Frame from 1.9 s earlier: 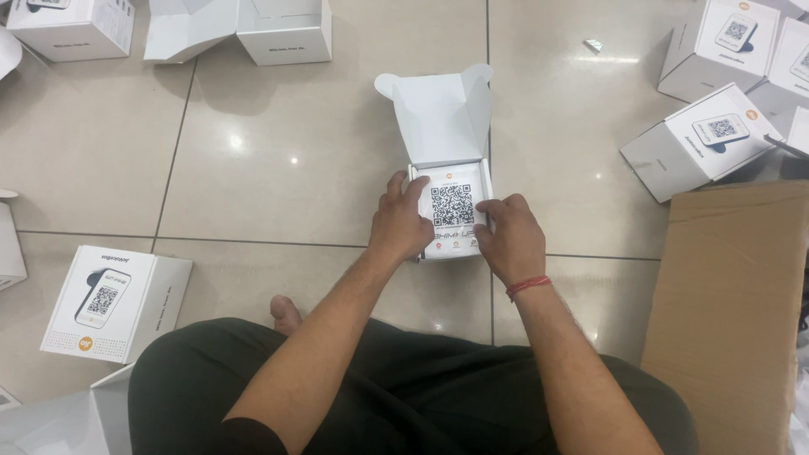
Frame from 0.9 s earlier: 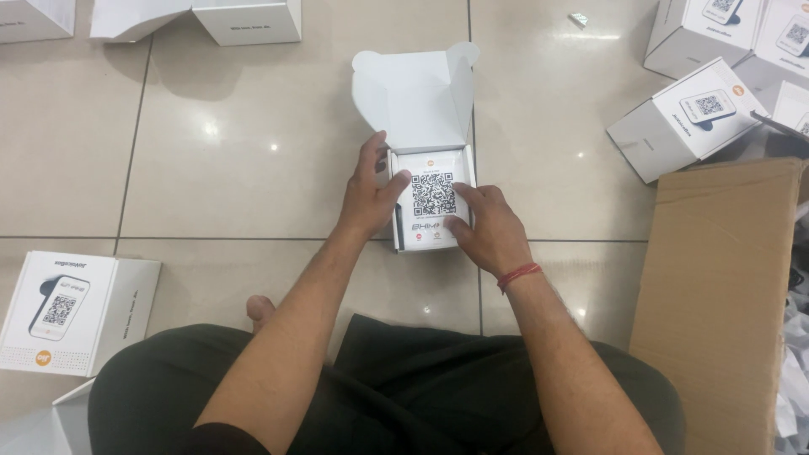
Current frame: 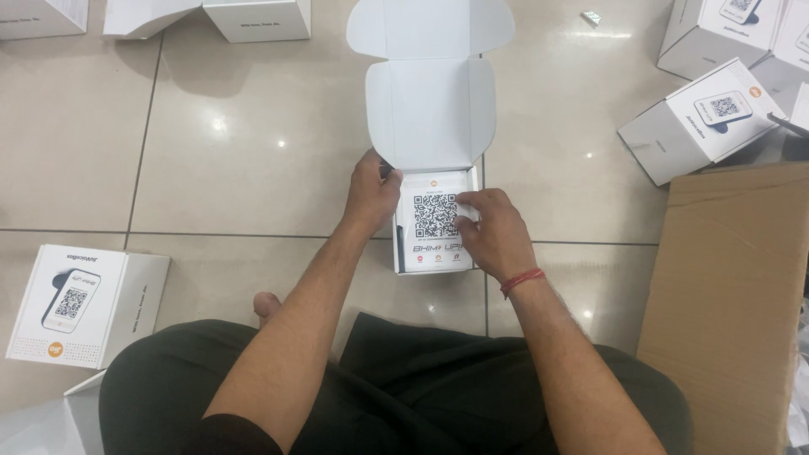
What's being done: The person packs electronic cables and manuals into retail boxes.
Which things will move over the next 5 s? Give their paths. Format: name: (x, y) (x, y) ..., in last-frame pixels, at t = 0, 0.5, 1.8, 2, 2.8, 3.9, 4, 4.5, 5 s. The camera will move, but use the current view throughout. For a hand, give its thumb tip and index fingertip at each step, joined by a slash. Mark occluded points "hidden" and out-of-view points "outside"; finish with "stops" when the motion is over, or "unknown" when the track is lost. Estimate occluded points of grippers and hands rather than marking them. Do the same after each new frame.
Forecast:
white retail box with hinged lid: (435, 196) (436, 196) (438, 201) (436, 205) (444, 210) (438, 201) (440, 197) (452, 208) (449, 177)
left hand: (396, 171)/(393, 150) (415, 183)/(406, 125) (408, 198)/(412, 190) (423, 191)/(425, 160) (431, 226)/(427, 154) (423, 179)/(406, 142) (422, 184)/(408, 138) (435, 214)/(424, 161) (410, 210)/(415, 166)
right hand: (460, 221)/(460, 202) (470, 199)/(484, 207) (479, 203)/(487, 214) (472, 215)/(475, 204) (468, 217)/(485, 169) (469, 196)/(480, 159) (469, 197)/(482, 155) (487, 180)/(481, 173) (464, 220)/(481, 158)

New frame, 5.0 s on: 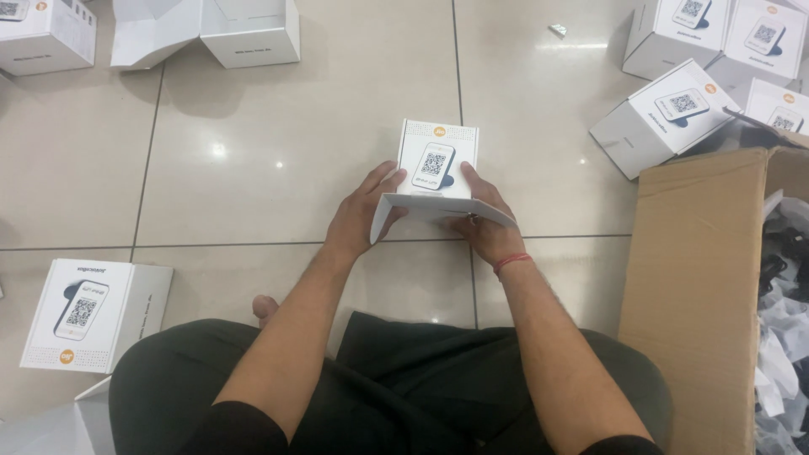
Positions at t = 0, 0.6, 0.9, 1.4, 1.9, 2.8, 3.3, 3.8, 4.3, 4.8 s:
left hand: (401, 214)/(404, 172) (418, 218)/(397, 195) (414, 216)/(393, 206) (418, 214)/(396, 206) (419, 215)/(400, 208) (421, 222)/(405, 223) (419, 219)/(409, 218) (415, 213)/(401, 218) (421, 213)/(398, 206) (418, 220)/(385, 167)
right hand: (453, 222)/(466, 162) (440, 241)/(459, 217) (440, 242)/(458, 234) (438, 236)/(456, 244) (437, 229)/(448, 220) (447, 228)/(462, 227) (444, 228)/(461, 226) (443, 228)/(461, 228) (439, 227)/(451, 222) (444, 225)/(473, 183)

